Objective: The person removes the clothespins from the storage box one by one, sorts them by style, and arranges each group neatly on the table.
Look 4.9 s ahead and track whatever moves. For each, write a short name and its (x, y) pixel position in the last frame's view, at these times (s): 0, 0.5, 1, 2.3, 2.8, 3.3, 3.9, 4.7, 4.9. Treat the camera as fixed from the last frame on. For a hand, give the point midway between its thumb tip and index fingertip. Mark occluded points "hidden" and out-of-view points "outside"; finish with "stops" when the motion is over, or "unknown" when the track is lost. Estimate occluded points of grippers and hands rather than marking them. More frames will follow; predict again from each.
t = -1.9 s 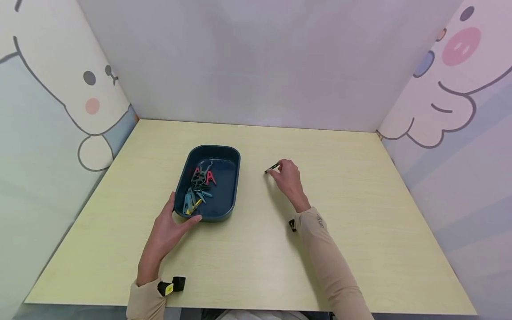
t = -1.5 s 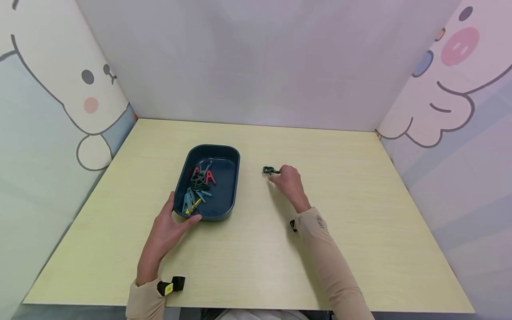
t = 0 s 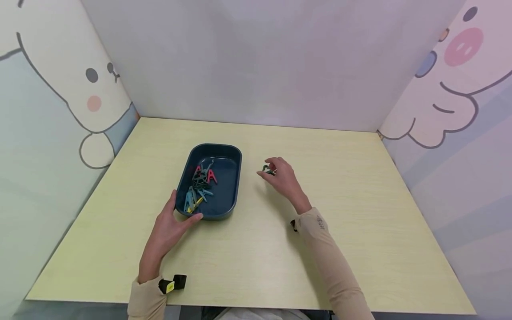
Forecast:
right hand: (261, 168) (238, 161) (212, 167) (200, 178) stops

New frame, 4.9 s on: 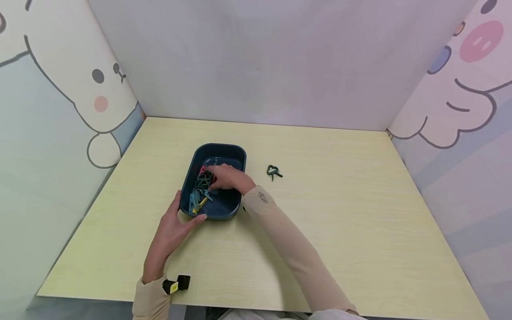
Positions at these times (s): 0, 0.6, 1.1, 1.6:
dark green cloud-shaped clip: (208, 177) (209, 175) (213, 172) (224, 168)
right hand: (204, 180) (204, 180) (211, 175) (222, 172)

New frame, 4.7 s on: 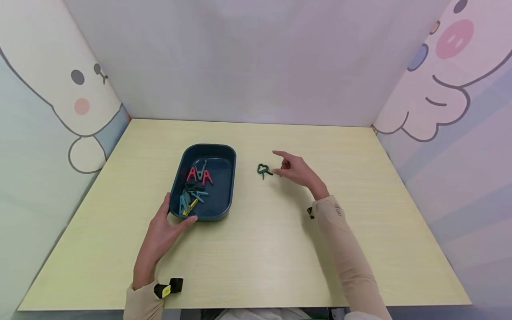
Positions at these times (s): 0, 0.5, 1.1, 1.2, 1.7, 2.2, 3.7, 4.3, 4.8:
right hand: (272, 162) (235, 165) (204, 178) (200, 180) (188, 187) stops

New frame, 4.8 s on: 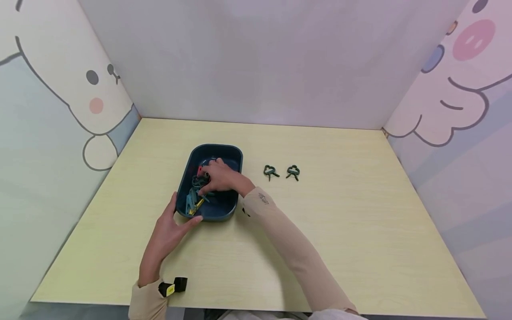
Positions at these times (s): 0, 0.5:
right hand: (196, 186) (205, 180)

